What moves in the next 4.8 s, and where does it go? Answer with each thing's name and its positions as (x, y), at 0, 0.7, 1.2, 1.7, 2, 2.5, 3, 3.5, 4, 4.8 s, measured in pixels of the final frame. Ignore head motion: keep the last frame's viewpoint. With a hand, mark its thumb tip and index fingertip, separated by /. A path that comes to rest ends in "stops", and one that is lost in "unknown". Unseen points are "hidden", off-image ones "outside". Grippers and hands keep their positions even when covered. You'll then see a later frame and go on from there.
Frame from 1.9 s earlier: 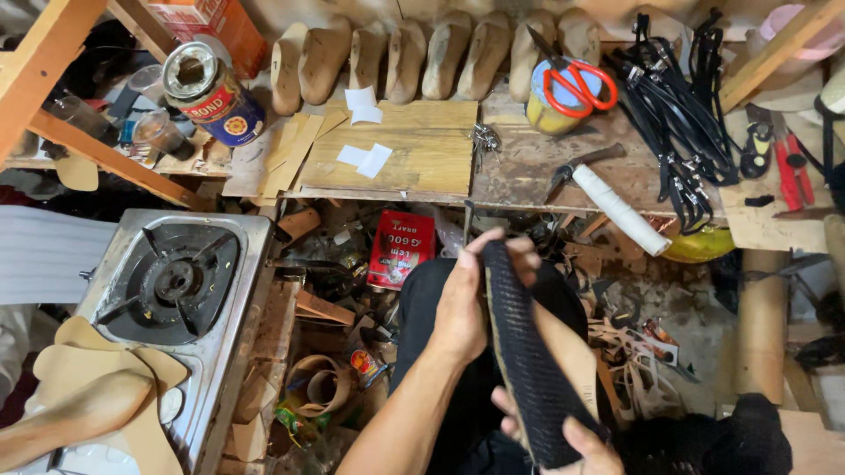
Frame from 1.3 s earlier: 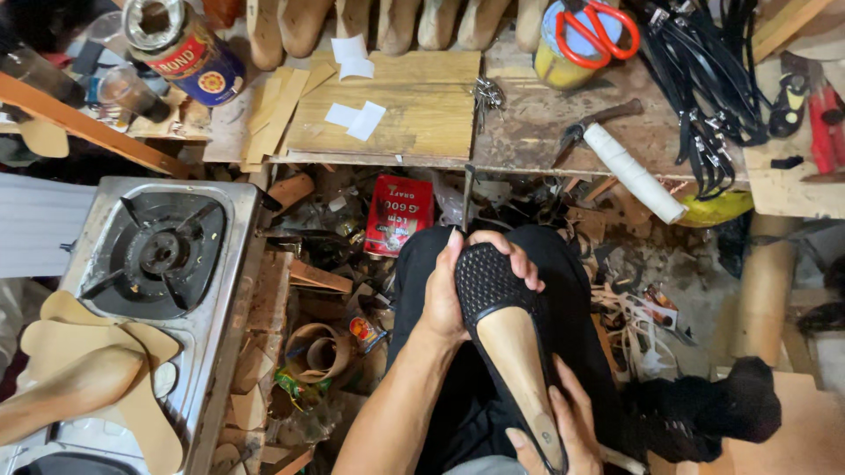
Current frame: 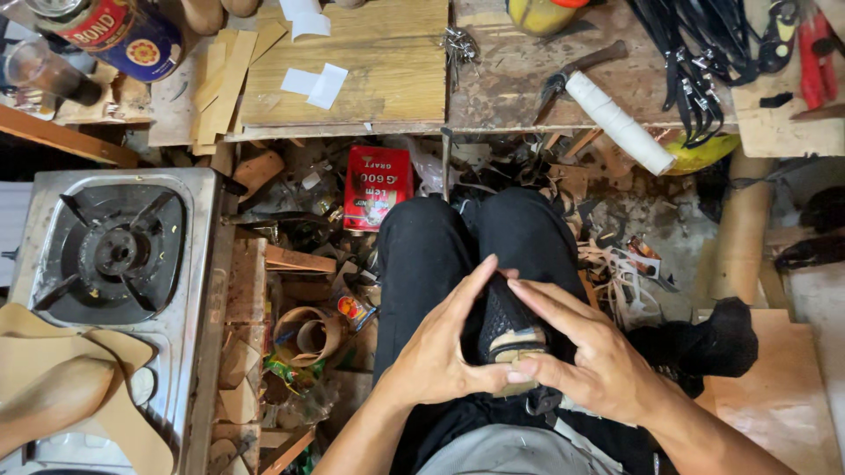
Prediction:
black woven shoe on wooden last: (510, 336) (506, 331) (505, 324) (511, 319) (514, 318) (514, 320) (515, 322) (518, 319) (529, 318) (507, 317)
lasting pincers with white-wrapped handles: (565, 422) (565, 422) (565, 422) (569, 420) (586, 391) (644, 347) (663, 343) (576, 340) (612, 324) (536, 319)
left hand: (514, 379)/(495, 262) (511, 348)/(508, 276) (511, 332)/(504, 260) (519, 307)/(502, 240) (519, 306)/(502, 238) (516, 307)/(504, 247) (519, 306)/(507, 243) (522, 310)/(517, 253) (535, 314)/(535, 257) (506, 295)/(506, 245)
right hand: (523, 366)/(516, 285) (518, 346)/(513, 291) (543, 353)/(544, 309) (582, 450)/(557, 380) (584, 418)/(581, 365) (607, 368)/(606, 300) (603, 396)/(582, 283) (588, 357)/(551, 326) (584, 345)/(569, 333) (536, 333)/(535, 289)

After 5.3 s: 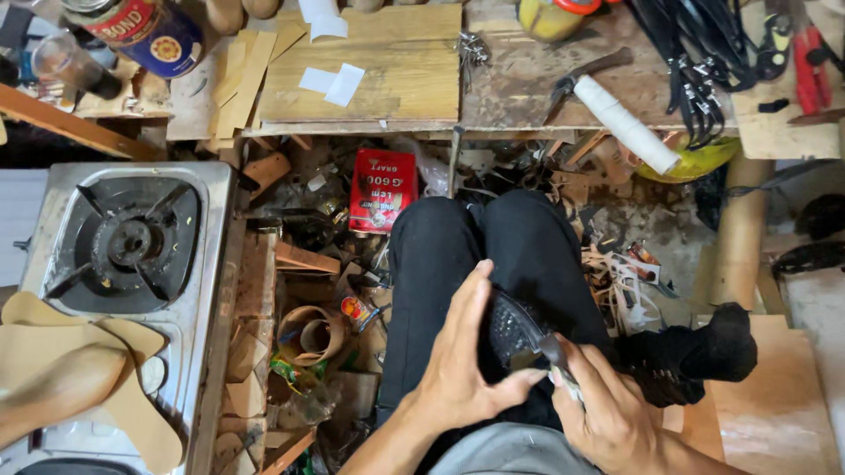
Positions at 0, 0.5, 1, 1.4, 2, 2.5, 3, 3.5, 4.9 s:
black woven shoe on wooden last: (512, 336) (512, 320) (501, 314) (508, 311) (538, 434) (530, 424) (481, 359) (479, 259) (489, 244)
lasting pincers with white-wrapped handles: (561, 376) (546, 336) (530, 298) (549, 330) outside outside (509, 381) (518, 344) (489, 311)
left hand: (534, 369)/(486, 278) (520, 318)/(509, 258) (507, 288)/(503, 233) (511, 332)/(477, 248) (509, 454)/(532, 395) (508, 417)/(513, 387) (481, 369)/(473, 301) (436, 289)/(405, 270) (470, 277)/(468, 238)
right hand: (553, 364)/(554, 322) (541, 339)/(540, 303) (525, 296)/(527, 268) (548, 341)/(548, 314) (588, 468)/(581, 442) (567, 446)/(564, 429) (519, 385)/(512, 344) (510, 358)/(502, 325) (501, 324)/(497, 287)

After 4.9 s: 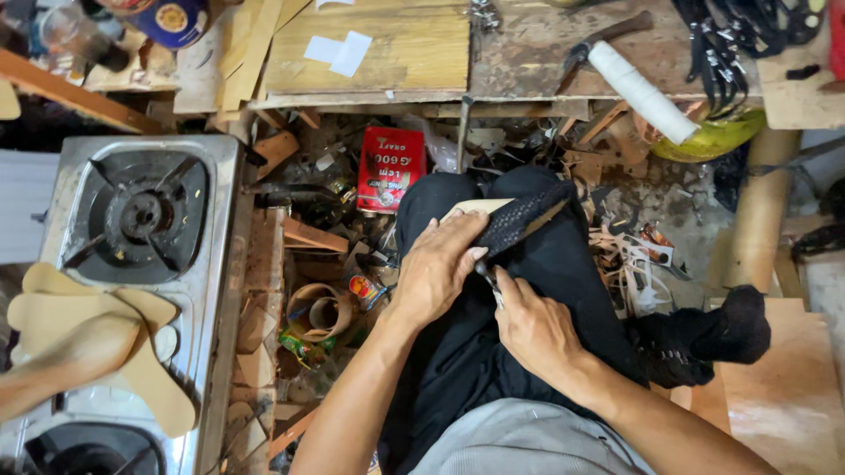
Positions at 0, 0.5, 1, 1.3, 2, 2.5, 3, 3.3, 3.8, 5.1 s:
black woven shoe on wooden last: (499, 224) (503, 229) (507, 226) (508, 229) (495, 226) (500, 232) (508, 230) (509, 232) (506, 234) (483, 219)
lasting pincers with white-wrapped handles: (498, 293) (531, 281) (534, 279) (531, 264) (543, 247) (493, 313) (504, 294) (518, 293) (539, 291) (545, 228)
left hand: (479, 258)/(478, 219) (476, 263)/(485, 227) (500, 242)/(497, 208) (490, 248)/(496, 203) (480, 244)/(480, 204) (444, 276)/(450, 244) (449, 276)/(458, 264) (449, 273)/(457, 262) (447, 273)/(453, 263) (419, 249)/(427, 239)
right hand: (510, 306)/(507, 269) (529, 294)/(529, 256) (536, 296)/(534, 260) (537, 278)/(543, 270) (532, 253)/(543, 258) (504, 301)/(492, 291) (510, 310)/(502, 289) (508, 295)/(515, 288) (517, 283)/(522, 279) (538, 239)/(542, 244)

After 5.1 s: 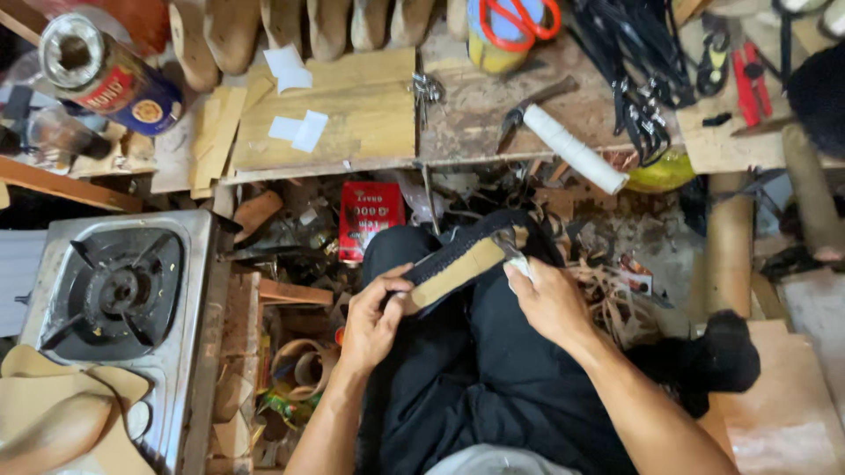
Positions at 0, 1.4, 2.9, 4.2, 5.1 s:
black woven shoe on wooden last: (459, 261) (453, 269) (483, 260) (488, 262) (477, 261)
lasting pincers with white-wrapped handles: (520, 265) (488, 350) (499, 320) (532, 302) (530, 293)
left hand: (400, 295)/(408, 284) (413, 310)/(402, 275) (471, 293)/(482, 261) (491, 286)/(497, 251) (475, 279)/(476, 241)
right hand: (515, 277)/(519, 281) (488, 348)/(476, 348) (510, 330)/(505, 301) (548, 318)/(546, 290) (515, 296)/(521, 290)

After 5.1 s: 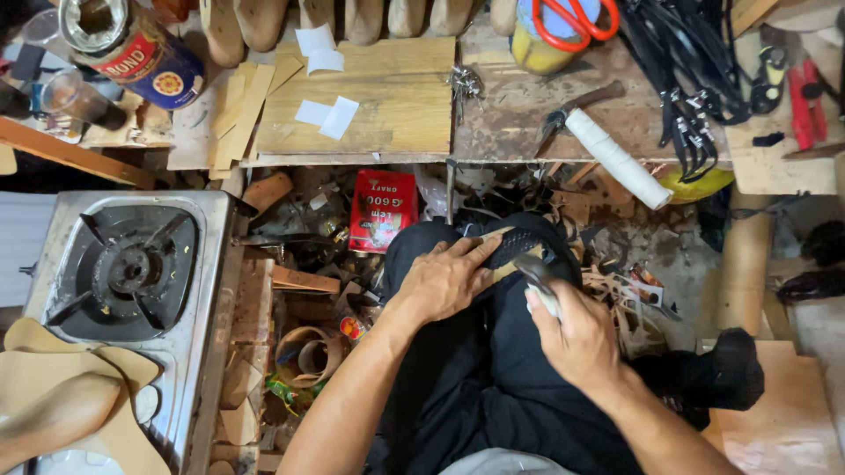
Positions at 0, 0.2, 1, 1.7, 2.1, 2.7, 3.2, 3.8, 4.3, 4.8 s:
black woven shoe on wooden last: (491, 259) (485, 253) (481, 256) (483, 262) (497, 262) (501, 274) (504, 268) (529, 334) (524, 348) (505, 344)
lasting pincers with white-wrapped handles: (544, 296) (521, 294) (511, 300) (473, 364) (474, 346) (563, 110) (528, 69) (598, 323) (572, 307) (566, 298)
left hand: (488, 277)/(492, 237) (463, 296)/(464, 242) (448, 290)/(441, 246) (459, 314)/(451, 269) (458, 302)/(457, 257) (467, 316)/(464, 278) (490, 301)/(479, 263) (547, 309)/(534, 227) (534, 317)/(520, 252) (510, 306)/(490, 253)
right hand: (529, 298)/(535, 292) (517, 302)/(525, 299) (493, 306)/(496, 303) (463, 355)/(454, 359) (467, 348)/(464, 358) (535, 137)/(540, 131) (531, 94)/(524, 55) (595, 318)/(572, 309) (611, 340)/(578, 284) (563, 288)/(554, 250)

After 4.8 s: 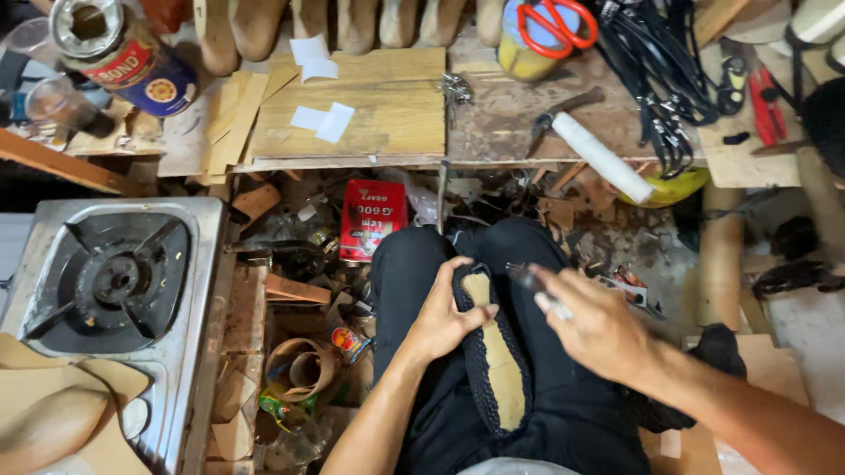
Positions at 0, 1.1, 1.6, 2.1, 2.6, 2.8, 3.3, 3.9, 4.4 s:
black woven shoe on wooden last: (494, 350) (495, 356) (513, 363) (508, 369) (516, 394) (503, 383) (484, 371) stops
lasting pincers with white-wrapped handles: (552, 301) (542, 317) (566, 343) (552, 371) (591, 421) (576, 410) (520, 356) (502, 359) (510, 359)
left hand: (498, 312)/(477, 262) (495, 317)/(471, 271) (524, 341)/(503, 284) (515, 369)/(499, 288) (497, 359)/(520, 347) (486, 335)/(508, 333) (476, 310)/(484, 310) (458, 302)/(473, 311) (462, 294)/(480, 307)
right hand: (549, 291)/(538, 255) (549, 303)/(526, 295) (554, 360)/(545, 357) (552, 390)/(547, 356) (578, 433)/(571, 395) (570, 423)/(560, 388) (535, 381)/(524, 359) (493, 366)/(500, 360) (499, 364)/(509, 356)

